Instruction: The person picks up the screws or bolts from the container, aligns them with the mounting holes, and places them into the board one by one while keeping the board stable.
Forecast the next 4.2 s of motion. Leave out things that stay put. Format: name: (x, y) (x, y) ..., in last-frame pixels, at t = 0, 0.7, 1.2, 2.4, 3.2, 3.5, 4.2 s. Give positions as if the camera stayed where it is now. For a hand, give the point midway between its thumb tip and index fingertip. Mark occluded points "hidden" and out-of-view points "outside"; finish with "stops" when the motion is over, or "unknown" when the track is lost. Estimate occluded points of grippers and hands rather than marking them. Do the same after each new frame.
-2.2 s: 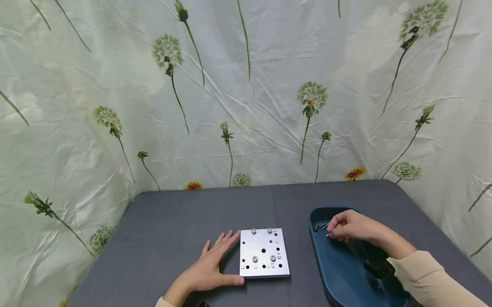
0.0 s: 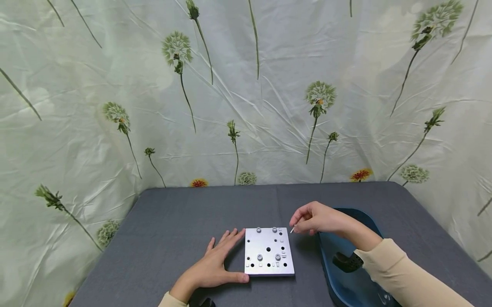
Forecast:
small silver screw: (293, 229) (279, 237) (276, 238) stops
right hand: (291, 231) (278, 238) (274, 241) (272, 242) (283, 234) (291, 228) (322, 219)

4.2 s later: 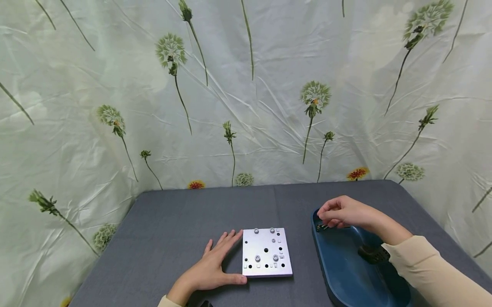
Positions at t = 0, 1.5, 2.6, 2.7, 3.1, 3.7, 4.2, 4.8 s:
right hand: (319, 219) (341, 233) (339, 233) (338, 233) (335, 233) (335, 232) (336, 231) (332, 225)

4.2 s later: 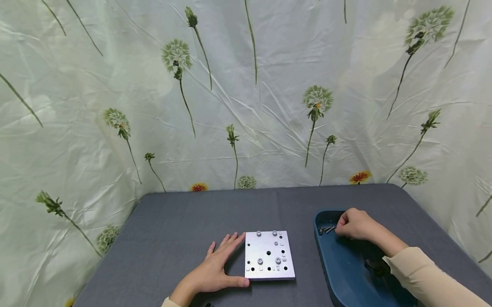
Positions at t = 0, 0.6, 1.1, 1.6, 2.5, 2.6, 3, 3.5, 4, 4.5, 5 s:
small silver screw: hidden (332, 225) (322, 226) (315, 223) (291, 229) (287, 231) (274, 236) (267, 236) (256, 239) (250, 241) (249, 243)
right hand: (338, 234) (335, 228) (322, 225) (313, 222) (289, 229) (286, 232) (273, 236) (265, 236) (255, 237) (248, 240) (246, 243)

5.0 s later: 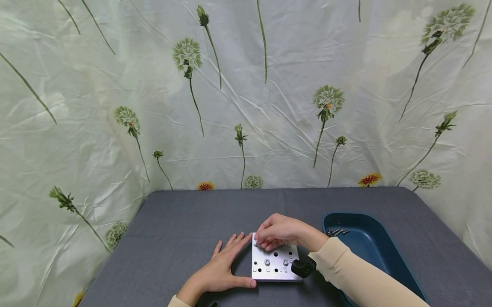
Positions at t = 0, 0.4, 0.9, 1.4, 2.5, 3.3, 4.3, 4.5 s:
right hand: (254, 243) (253, 245) (254, 243) (258, 240) (298, 222) (325, 220) (343, 228) (345, 230)

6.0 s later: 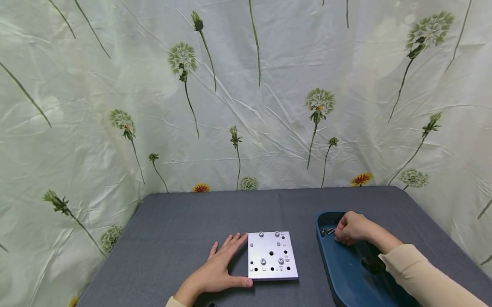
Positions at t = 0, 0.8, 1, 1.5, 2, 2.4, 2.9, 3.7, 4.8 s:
small silver screw: (331, 231) (333, 232) (332, 231) (332, 231) (329, 232) (327, 230) (322, 230) (313, 232) (285, 235)
right hand: (336, 239) (339, 239) (339, 238) (340, 238) (335, 235) (330, 233) (323, 227) (311, 232) (283, 236)

